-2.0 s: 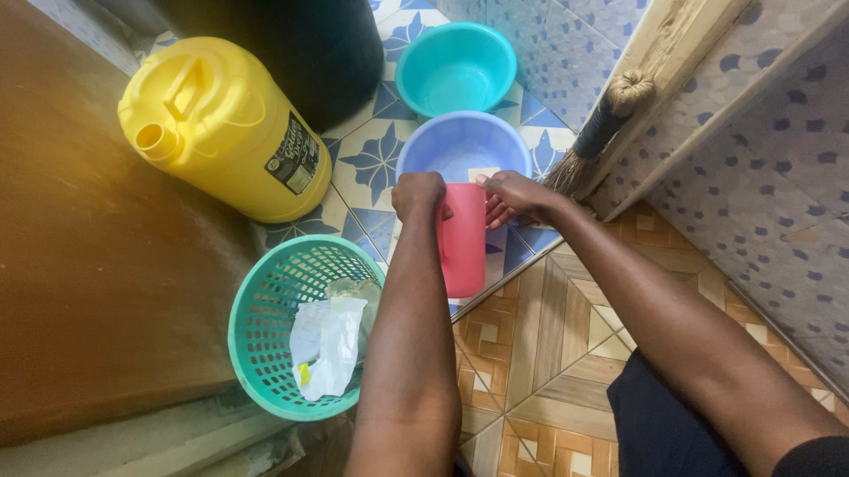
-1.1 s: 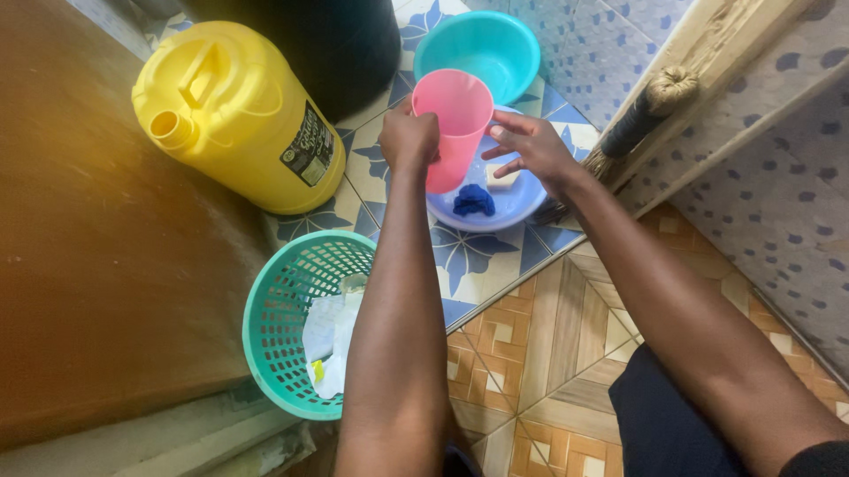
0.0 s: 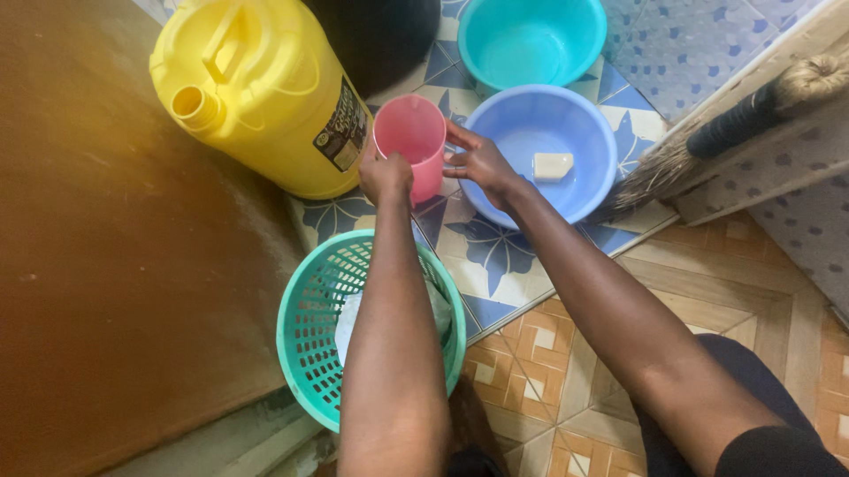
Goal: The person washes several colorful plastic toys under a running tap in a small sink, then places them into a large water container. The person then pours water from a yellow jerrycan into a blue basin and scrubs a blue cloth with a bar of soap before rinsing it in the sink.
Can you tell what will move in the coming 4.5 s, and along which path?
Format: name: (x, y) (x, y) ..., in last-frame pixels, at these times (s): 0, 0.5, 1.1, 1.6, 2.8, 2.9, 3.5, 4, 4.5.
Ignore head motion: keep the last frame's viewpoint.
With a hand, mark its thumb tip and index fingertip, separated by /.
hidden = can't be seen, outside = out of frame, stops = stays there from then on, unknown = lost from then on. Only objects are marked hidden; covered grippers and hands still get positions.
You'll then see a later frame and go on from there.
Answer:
pink plastic jug: (410, 143) (427, 152) (435, 183) stops
blue cloth: (520, 199) (520, 199) (513, 208) (505, 239) (545, 220) (555, 214) (520, 173) (521, 202) (523, 229)
cream bar of soap: (552, 166) (552, 166) (533, 193) (526, 233) (575, 204) (586, 181) (541, 200) (547, 206) (551, 201)
light blue plastic basin: (537, 156) (537, 156) (537, 156) (548, 214) (569, 253) stops
left hand: (393, 157)/(375, 128) (414, 163)/(389, 159) (497, 174)/(491, 175) (491, 211)/(486, 218) (533, 202)/(540, 190) (542, 198)/(546, 179) (506, 179)/(514, 160) (506, 181)/(526, 174) (507, 197)/(516, 205)
right hand: (447, 156)/(442, 117) (485, 168)/(469, 140) (526, 203)/(524, 177) (519, 241)/(523, 223) (548, 189)/(553, 183) (549, 178)/(559, 173) (521, 189)/(533, 171) (520, 191)/(528, 181) (527, 205)/(523, 196)

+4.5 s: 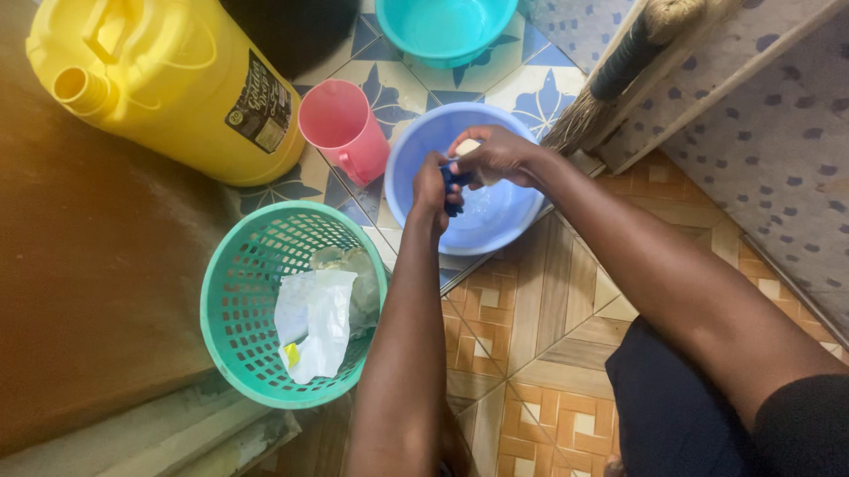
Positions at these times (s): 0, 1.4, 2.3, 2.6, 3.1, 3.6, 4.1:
blue cloth: (452, 186) (454, 175) (451, 173) (452, 162) (455, 182) stops
cream bar of soap: (467, 148) (477, 166) (488, 133) (482, 151) (471, 185) (455, 145) (461, 131)
left hand: (442, 158)/(451, 166) (446, 156)/(440, 156) (428, 168)/(403, 167) (440, 188)/(447, 194) (448, 173)/(456, 170) (446, 163)/(464, 147) (446, 153)/(464, 143)
right hand: (458, 162)/(456, 154) (453, 147)/(462, 143) (483, 150)/(482, 133) (478, 175)/(474, 150) (456, 174)/(452, 180) (444, 146)/(461, 123) (449, 129)/(460, 109)

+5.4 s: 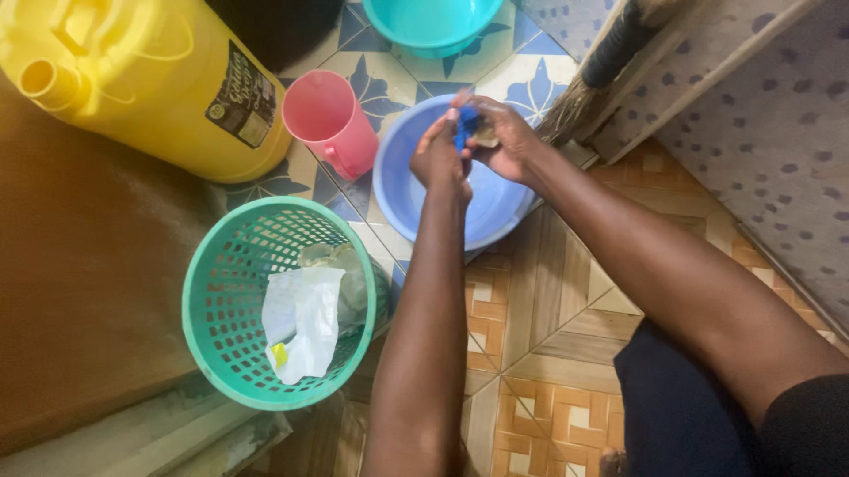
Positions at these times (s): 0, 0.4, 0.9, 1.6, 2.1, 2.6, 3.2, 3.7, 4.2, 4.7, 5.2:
blue cloth: (466, 126) (438, 168) hidden hidden (443, 135) (442, 145) (424, 164) (411, 136) (422, 135) (449, 165) (440, 165)
cream bar of soap: (486, 134) (449, 138) (431, 138) (427, 131) (455, 133) (477, 134) (465, 173) (420, 152) (443, 124) (452, 130) (461, 150)
left hand: (452, 112)/(450, 117) (428, 144)/(442, 137) (416, 146)/(439, 125) (429, 136)/(450, 118) (426, 126)/(421, 120) (420, 131)/(429, 131) (411, 148)/(427, 146) (414, 137)/(437, 123) (433, 139)/(450, 131) (432, 143)/(442, 143) (443, 147)/(438, 143)
right hand: (467, 105)/(460, 104) (430, 143)/(439, 135) (413, 151)/(429, 125) (418, 140)/(426, 121) (447, 108)/(445, 107) (458, 111)/(467, 101) (446, 165)/(435, 161) (413, 156)/(423, 139) (433, 132)/(453, 116) (442, 133)/(443, 118) (456, 127)/(459, 127)

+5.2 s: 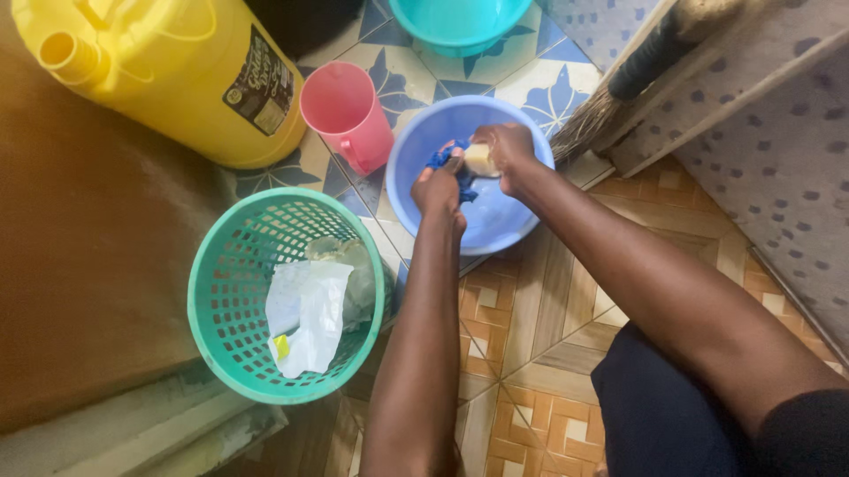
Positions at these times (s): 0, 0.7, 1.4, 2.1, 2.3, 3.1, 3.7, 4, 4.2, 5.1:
blue cloth: (452, 170) (456, 177) (468, 178) hidden hidden outside outside (535, 6) outside hidden
cream bar of soap: (480, 159) (487, 153) (487, 121) outside outside outside stops
left hand: (457, 152)/(452, 148) (445, 153)/(448, 144) (453, 141)/(459, 145) outside outside outside outside outside outside/(519, 5) unknown
right hand: (471, 133)/(474, 133) (471, 125)/(465, 135) (469, 131)/(474, 132) outside outside outside outside outside outside unknown

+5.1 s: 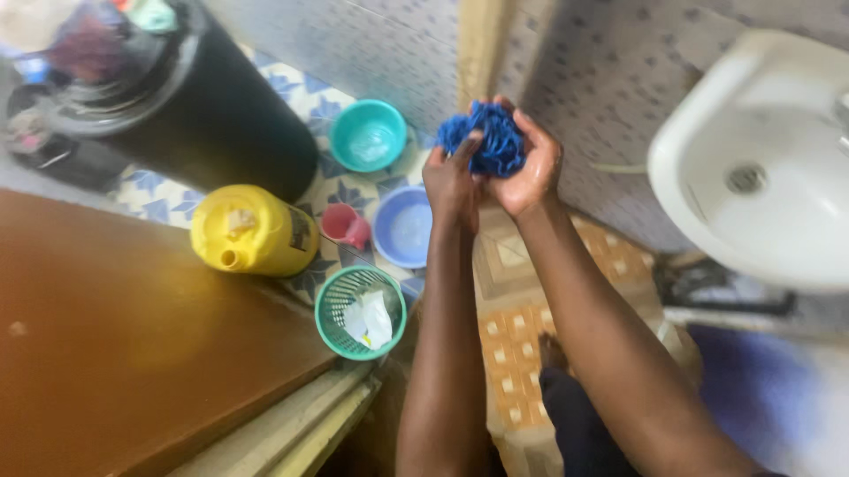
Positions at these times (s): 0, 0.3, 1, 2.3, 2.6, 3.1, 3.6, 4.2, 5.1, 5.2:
blue cloth: (487, 138) (650, 153) (810, 78) outside (843, 155) (805, 191) (774, 176) (771, 215) hidden hidden
left hand: (478, 138)/(473, 131) (656, 153)/(643, 143) (748, 129)/(807, 75) (782, 145)/(825, 100) (800, 186)/(827, 173) (775, 209)/(783, 185) (751, 198)/(754, 195) (737, 206)/(745, 205) (814, 192)/(793, 195) (805, 194)/(782, 196)
right hand: (522, 113)/(502, 100) (689, 139)/(673, 116) (781, 138)/(821, 96) (812, 162)/(842, 100) (826, 223)/(838, 177) (808, 221)/(834, 197) (784, 204)/(785, 191) (787, 245)/(789, 231) (732, 227)/(734, 227) (721, 219)/(730, 206)

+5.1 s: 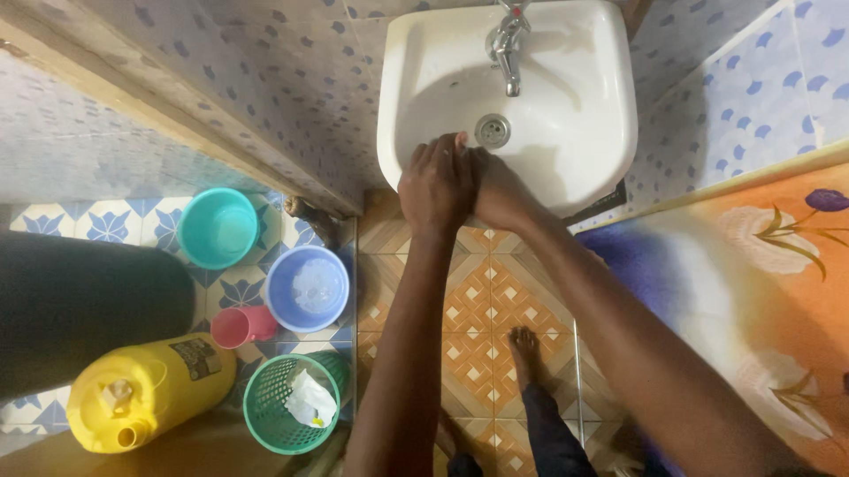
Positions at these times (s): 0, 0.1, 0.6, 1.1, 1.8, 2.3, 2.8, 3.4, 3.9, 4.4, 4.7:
blue cloth: hidden hidden hidden hidden (503, 193) (499, 201) (495, 210) (604, 175) (627, 78) (611, 41) (587, 12)
left hand: (458, 137)/(456, 142) (453, 142)/(449, 147) (484, 189)/(484, 180) (488, 164)/(494, 168) (467, 158)/(481, 155) (482, 150)/(472, 161) (486, 179)/(486, 191) (549, 193)/(563, 183) (571, 142)/(590, 68) (552, 124)/(546, 60) (542, 122)/(531, 47)
right hand: (458, 180)/(467, 175) (435, 185)/(442, 166) (503, 207)/(501, 198) (509, 212)/(512, 213) (528, 197)/(515, 193) (500, 200)/(504, 192) (506, 213)/(500, 201) (626, 173)/(634, 138) (630, 79)/(635, 51) (605, 75)/(605, 35) (594, 85)/(589, 29)

